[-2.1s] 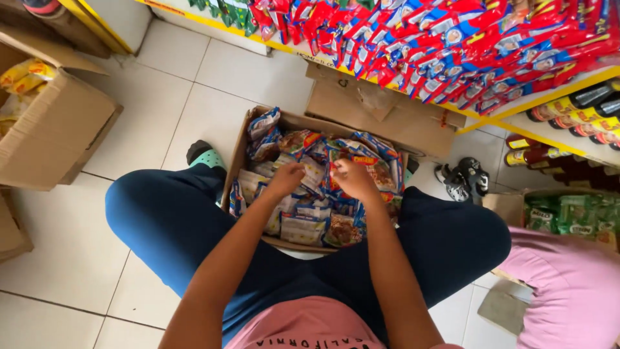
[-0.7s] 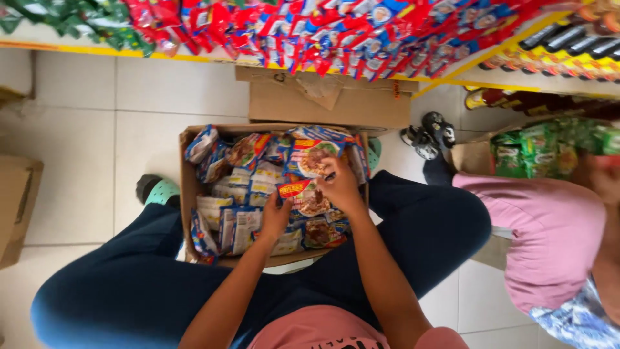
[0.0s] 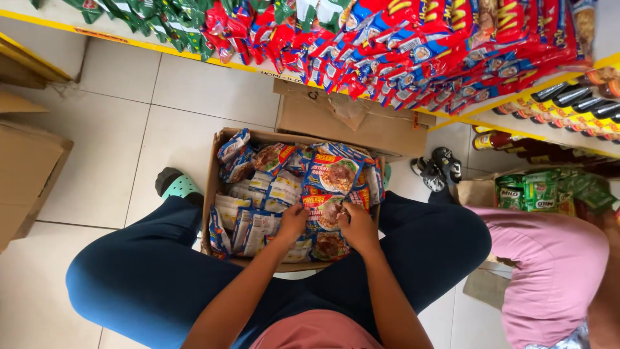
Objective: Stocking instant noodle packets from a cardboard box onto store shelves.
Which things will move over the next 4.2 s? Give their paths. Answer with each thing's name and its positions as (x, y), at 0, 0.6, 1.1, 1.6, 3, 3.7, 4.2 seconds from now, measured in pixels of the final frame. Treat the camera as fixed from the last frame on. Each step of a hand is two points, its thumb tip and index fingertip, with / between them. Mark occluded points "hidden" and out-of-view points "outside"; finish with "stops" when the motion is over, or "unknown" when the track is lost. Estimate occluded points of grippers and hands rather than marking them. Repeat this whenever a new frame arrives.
blue Payless instant noodle packet: (325, 209) (327, 197) (357, 136) hidden hidden hidden outside
left hand: (308, 208)/(309, 214) (300, 191)/(307, 193) (297, 166)/(304, 141) unknown
right hand: (340, 215)/(345, 204) (344, 205)/(354, 187) (383, 159)/(409, 117) unknown

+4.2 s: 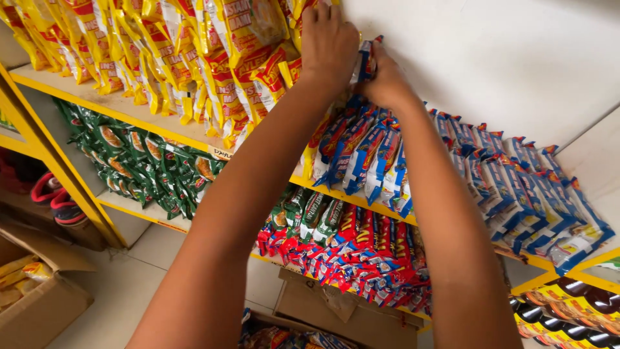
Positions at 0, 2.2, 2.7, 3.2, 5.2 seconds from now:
blue Payless instant noodle packet: (365, 61) (353, 50) (359, 61) (368, 64) hidden
right hand: (353, 89)/(379, 41) (343, 63)/(348, 30) (348, 76)/(357, 34) (350, 78)/(361, 47) (352, 71)/(358, 57)

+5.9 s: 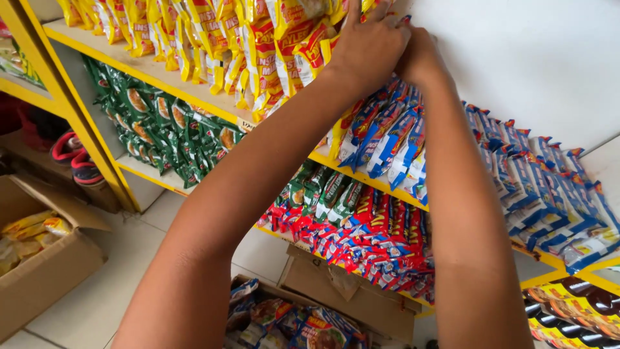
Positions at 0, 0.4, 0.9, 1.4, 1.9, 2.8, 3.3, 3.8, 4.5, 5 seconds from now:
blue Payless instant noodle packet: (325, 335) (325, 335) (325, 335) (325, 335) (323, 337) (313, 319) (339, 262) (454, 82) (443, 27) (440, 19)
left hand: (391, 45)/(394, 36) (414, 74)/(416, 54) (310, 278)/(319, 262) (291, 336)/(295, 333) (296, 333)/(295, 321) (290, 322)/(289, 321) (302, 279)/(302, 265) (408, 113)/(400, 96) (434, 48)/(428, 38) (422, 45)/(420, 42)
right hand: (392, 53)/(394, 39) (415, 75)/(413, 57) (323, 283)/(325, 265) (294, 348)/(297, 332) outside/(340, 339) (325, 331)/(331, 315) (359, 283)/(370, 266) (478, 110)/(494, 85) (451, 44)/(442, 39) (452, 23)/(438, 27)

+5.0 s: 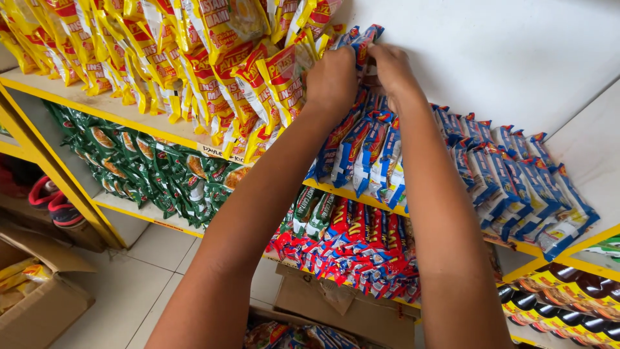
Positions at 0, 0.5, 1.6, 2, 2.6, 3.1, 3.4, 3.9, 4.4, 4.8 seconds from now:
blue Payless instant noodle packet: (264, 330) (264, 330) (264, 330) (264, 330) (264, 330) (261, 339) (260, 341) outside outside outside
left hand: (349, 69)/(348, 66) (354, 64)/(353, 61) (354, 64)/(351, 58) (341, 191)/(339, 185) (263, 341)/(258, 330) outside/(244, 346) outside outside outside outside
right hand: (371, 48)/(363, 52) (362, 40)/(354, 59) (380, 57)/(373, 59) (365, 203)/(355, 191) (284, 344)/(281, 329) (281, 335)/(284, 324) (279, 337)/(283, 325) outside/(269, 348) (280, 345)/(278, 336) outside/(274, 337)

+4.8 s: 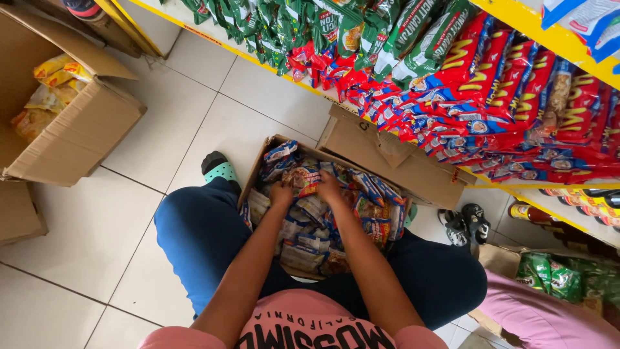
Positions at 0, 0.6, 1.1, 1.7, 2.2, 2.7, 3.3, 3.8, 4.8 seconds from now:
blue Payless instant noodle packet: (301, 181) (308, 187) (315, 186) (356, 232) hidden hidden hidden hidden outside
left hand: (288, 183)/(286, 183) (290, 180)/(293, 179) (297, 170)/(299, 169) (316, 167)/(316, 154) (526, 78)/outside outside outside outside outside
right hand: (316, 180)/(318, 169) (326, 187)/(327, 176) (338, 182)/(339, 168) (378, 181)/(389, 161) outside outside outside outside outside

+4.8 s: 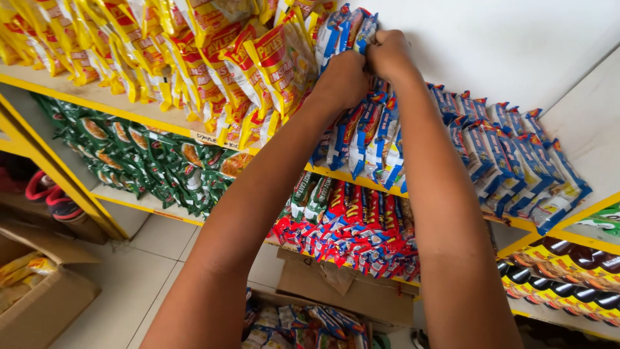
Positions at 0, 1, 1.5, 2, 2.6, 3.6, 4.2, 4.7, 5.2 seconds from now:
right hand: (368, 47)/(368, 49) (365, 139)/(355, 126) (289, 340)/(287, 322) outside outside outside outside outside outside

